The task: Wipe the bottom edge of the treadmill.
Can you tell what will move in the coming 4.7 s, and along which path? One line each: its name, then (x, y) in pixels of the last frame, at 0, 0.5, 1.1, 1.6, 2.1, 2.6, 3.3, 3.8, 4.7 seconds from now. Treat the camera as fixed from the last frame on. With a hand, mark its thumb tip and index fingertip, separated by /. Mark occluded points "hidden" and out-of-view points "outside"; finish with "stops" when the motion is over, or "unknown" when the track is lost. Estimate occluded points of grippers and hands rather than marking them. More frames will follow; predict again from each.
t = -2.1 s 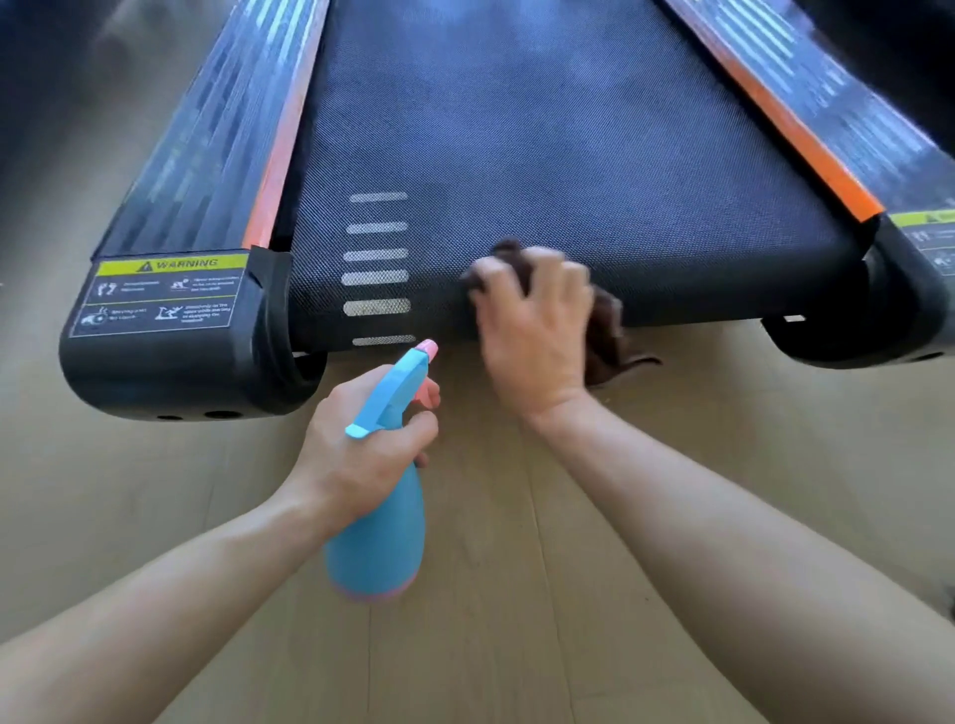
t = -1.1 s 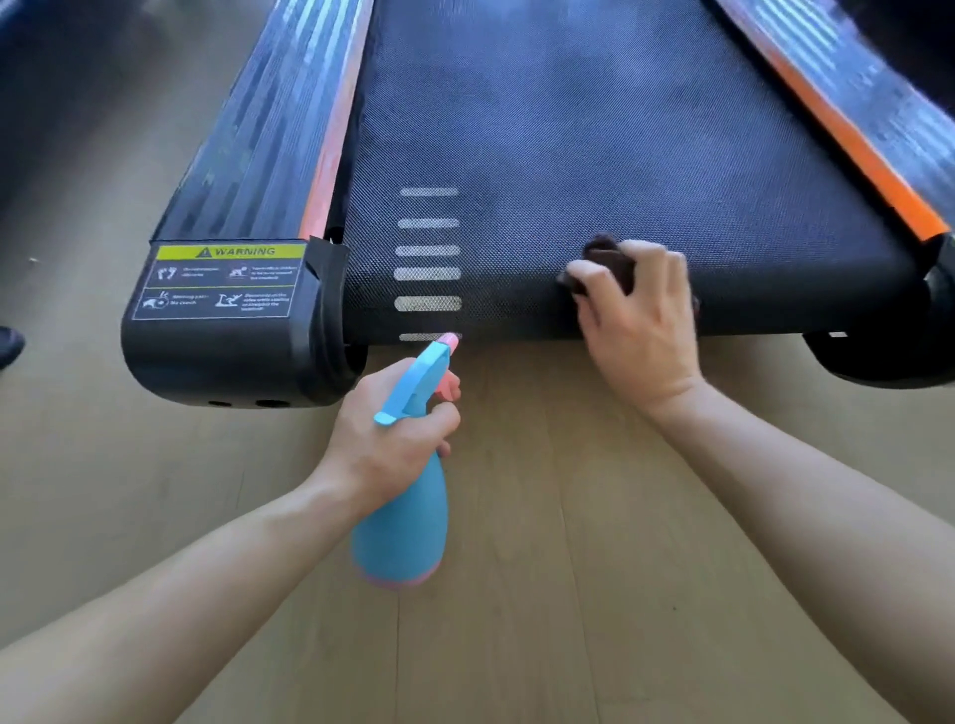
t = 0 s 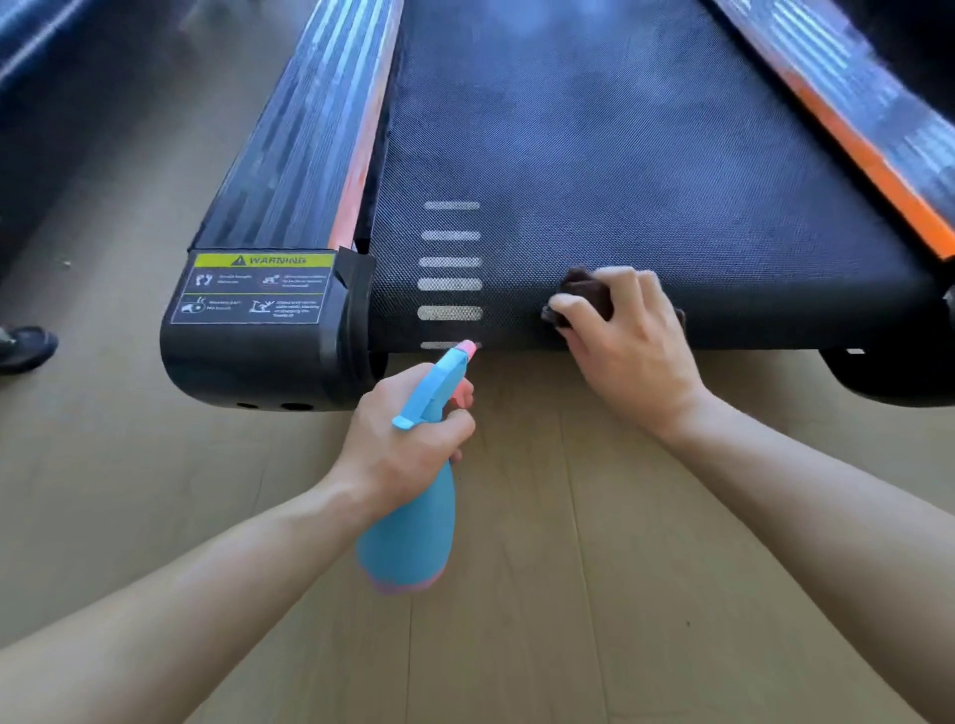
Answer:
blue spray bottle: (412, 488) (412, 521) (367, 523) (345, 531) (344, 517) (346, 494) (356, 537) (345, 554) (319, 556)
dark brown towel: (600, 303) (633, 371) (483, 315) (500, 322) (541, 312) (502, 316) (525, 446) (488, 396) (436, 340)
left hand: (460, 421)/(468, 411) (453, 441)/(444, 448) (406, 443)/(407, 443) (391, 451)/(398, 449) (385, 439)/(393, 434) (384, 406)/(397, 400) (397, 450)/(400, 452) (391, 455)/(393, 451) (365, 472)/(372, 468)
right hand: (568, 310)/(568, 296) (609, 345)/(610, 324) (445, 330)/(420, 313) (455, 331)/(436, 325) (492, 293)/(497, 280) (438, 281)/(453, 264) (500, 414)/(503, 397) (465, 356)/(470, 336) (413, 337)/(395, 335)

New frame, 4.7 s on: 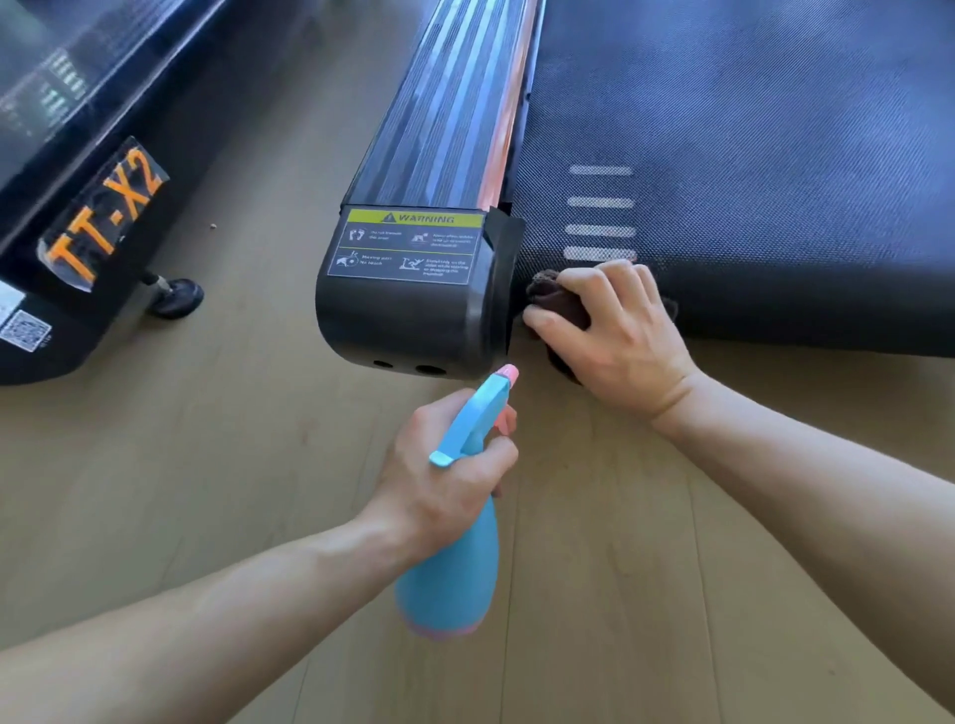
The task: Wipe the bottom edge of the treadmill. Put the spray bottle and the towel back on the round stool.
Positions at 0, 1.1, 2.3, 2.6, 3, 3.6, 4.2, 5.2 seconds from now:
blue spray bottle: (454, 522) (446, 504) (479, 514) (475, 514) (459, 515) (476, 509) (500, 468) hidden
dark brown towel: (579, 313) (625, 341) (551, 305) (558, 326) (588, 350) (562, 310) (580, 294) outside
left hand: (503, 444)/(508, 440) (494, 417)/(499, 420) (526, 437)/(533, 430) (525, 432)/(528, 429) (512, 432)/(517, 429) (533, 423)/(536, 421) (556, 382)/(562, 373) (931, 410)/(898, 389)
right hand: (555, 309)/(535, 305) (618, 321)/(599, 322) (529, 275)/(535, 247) (538, 291)/(547, 263) (566, 322)/(555, 302) (557, 268)/(562, 230) (544, 252)/(554, 223) (921, 445)/(909, 416)

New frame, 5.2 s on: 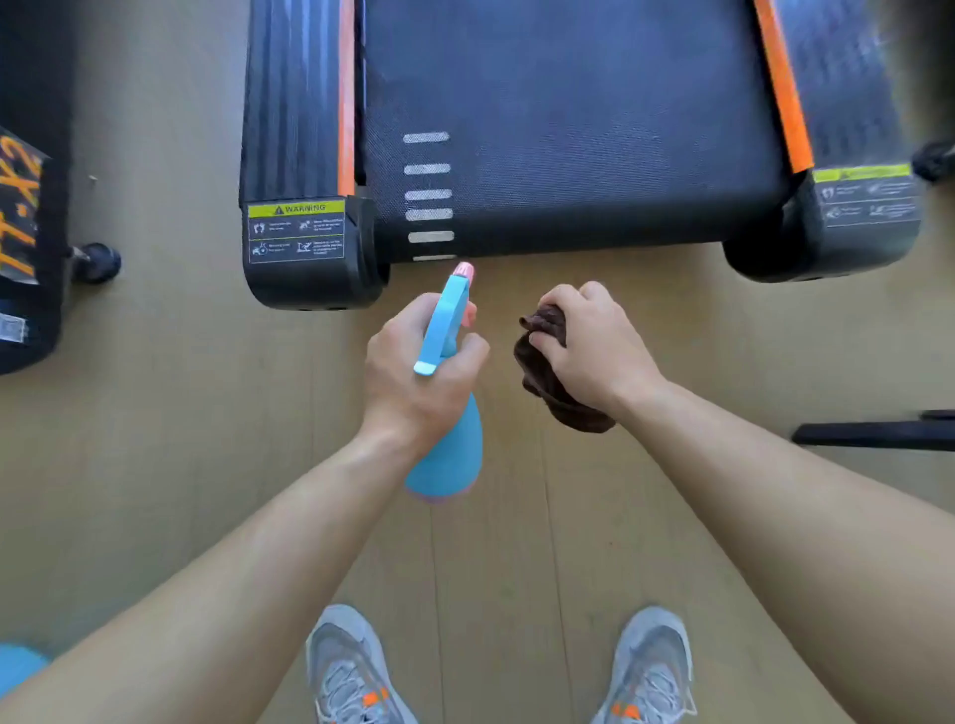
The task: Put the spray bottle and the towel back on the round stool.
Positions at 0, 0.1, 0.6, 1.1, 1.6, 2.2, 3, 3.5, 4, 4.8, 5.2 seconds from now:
blue spray bottle: (445, 403) (477, 420) outside hidden outside outside stops
dark brown towel: (558, 369) (602, 402) outside hidden outside hidden hidden hidden hidden hidden hidden
left hand: (469, 338)/(472, 329) (513, 347)/(514, 337) outside unknown
right hand: (533, 329)/(541, 314) (575, 351)/(584, 338) outside unknown

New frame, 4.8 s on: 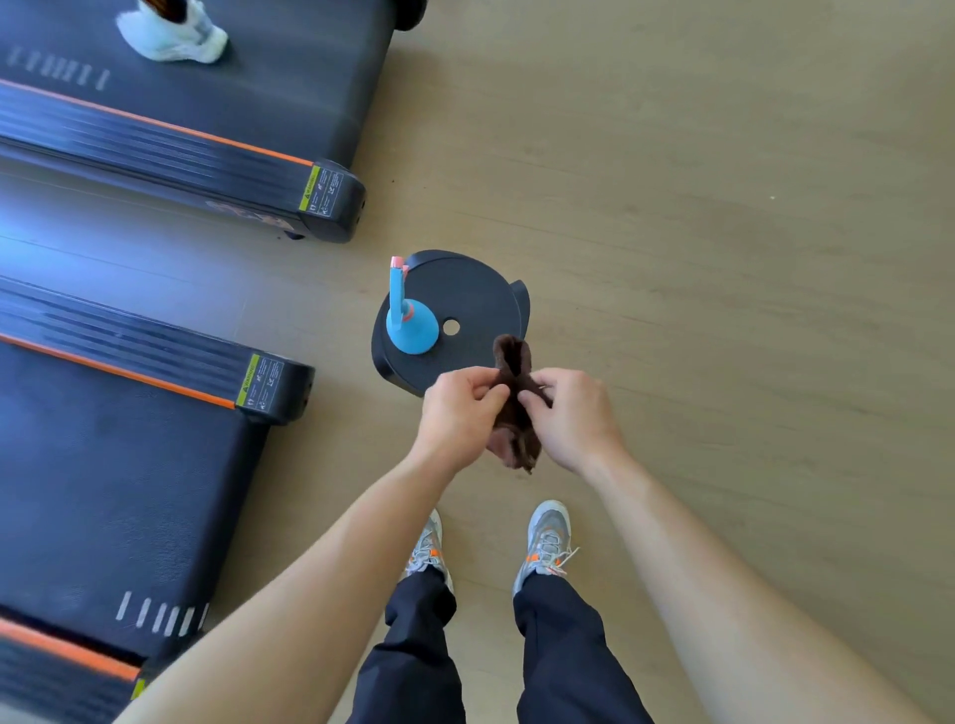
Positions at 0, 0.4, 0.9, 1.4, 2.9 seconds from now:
dark brown towel: (513, 403) (503, 388) (488, 400) (474, 377) (489, 343)
left hand: (496, 383)/(509, 379) (478, 407)/(500, 384) (448, 395)/(479, 391) (415, 360)/(458, 350) (466, 354)/(458, 314)
right hand: (527, 395)/(518, 397) (535, 422)/(490, 398) (540, 389)/(533, 390) (525, 379)/(515, 385) (523, 316)/(514, 297)

